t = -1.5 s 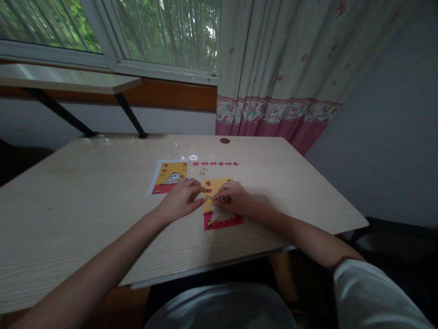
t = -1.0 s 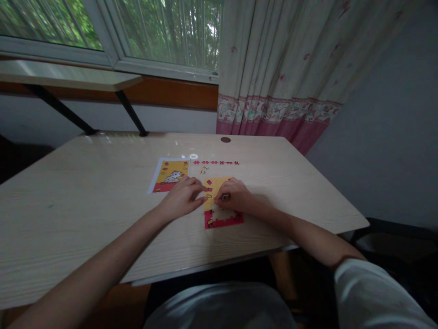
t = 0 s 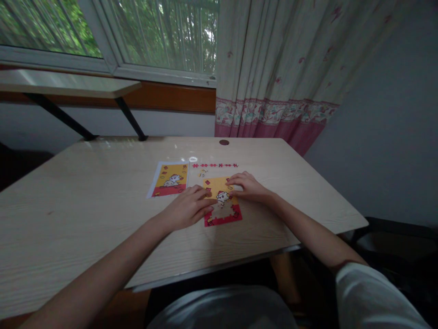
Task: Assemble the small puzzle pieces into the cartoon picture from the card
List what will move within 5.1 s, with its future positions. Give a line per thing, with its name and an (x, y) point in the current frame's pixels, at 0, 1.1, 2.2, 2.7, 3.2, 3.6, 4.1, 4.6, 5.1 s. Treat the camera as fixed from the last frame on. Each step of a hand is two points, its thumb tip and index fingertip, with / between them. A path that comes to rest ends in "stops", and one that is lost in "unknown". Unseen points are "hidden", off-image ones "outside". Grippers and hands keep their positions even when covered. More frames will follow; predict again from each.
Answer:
white and yellow puzzle piece: (202, 175) (202, 175) (202, 175) (202, 176) (200, 173) (213, 186) (214, 188) (215, 188) (219, 202)
left hand: (210, 208)/(217, 203) (208, 209)/(215, 205) (206, 205)/(209, 198) (206, 205)/(210, 198) (206, 206)/(210, 199) (207, 192)/(207, 193) (206, 190)/(207, 194) (208, 190)/(209, 194) (199, 202)/(207, 203)
right hand: (229, 195)/(225, 185) (229, 195)/(225, 185) (220, 177)/(218, 176) (202, 175)/(201, 175) (202, 176)/(200, 177) (215, 191)/(215, 189) (223, 185)/(222, 184) (220, 190)/(220, 189) (222, 203)/(224, 203)

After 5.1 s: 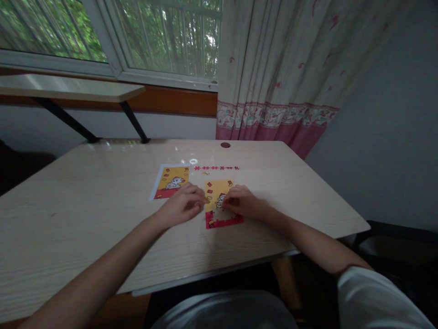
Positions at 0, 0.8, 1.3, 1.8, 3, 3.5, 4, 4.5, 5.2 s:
yellow patterned puzzle piece: (206, 173) (206, 173) (206, 173) (206, 173) (204, 170) (207, 171) (232, 171) (228, 186) (226, 189)
left hand: (201, 204)/(208, 205) (201, 210)/(212, 212) (202, 210)/(211, 212) (204, 205)/(209, 200) (205, 204)/(210, 198) (205, 204)/(209, 197) (203, 199)/(208, 192) (221, 188)/(222, 190) (219, 188)/(220, 192)
right hand: (224, 206)/(225, 206) (222, 207)/(222, 206) (224, 211)/(222, 210) (234, 200)/(229, 189) (205, 175)/(203, 171) (210, 176)/(205, 175) (233, 171)/(230, 171) (231, 187)/(231, 184) (230, 191)/(230, 190)

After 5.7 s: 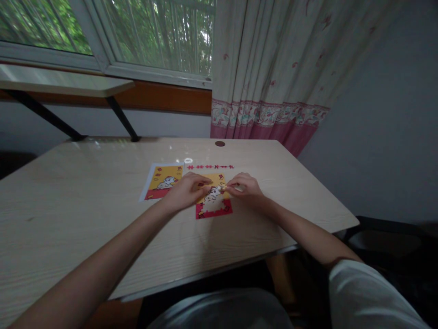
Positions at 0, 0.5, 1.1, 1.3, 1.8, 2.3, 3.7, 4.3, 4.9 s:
yellow patterned puzzle piece: (222, 189) (222, 196) (219, 197) (219, 197) (222, 194) stops
left hand: (210, 188)/(211, 184) (203, 192)/(205, 184) (203, 192)/(205, 185) (203, 192)/(205, 185) (198, 197)/(202, 186) (201, 194)/(205, 184) stops
right hand: (226, 188)/(227, 188) (225, 198)/(225, 197) (223, 202)/(220, 200) (224, 201)/(220, 200) (226, 196)/(223, 186) (229, 192)/(225, 184) (228, 195)/(222, 191) (228, 168)/(226, 164) (219, 167)/(218, 165)

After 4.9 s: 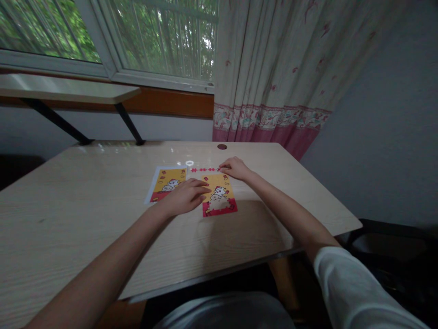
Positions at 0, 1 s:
red puzzle piece: (219, 169) (218, 186)
left hand: (203, 196)/(210, 192) (213, 194)/(215, 195)
right hand: (221, 170)/(220, 168) (220, 190)/(218, 186)

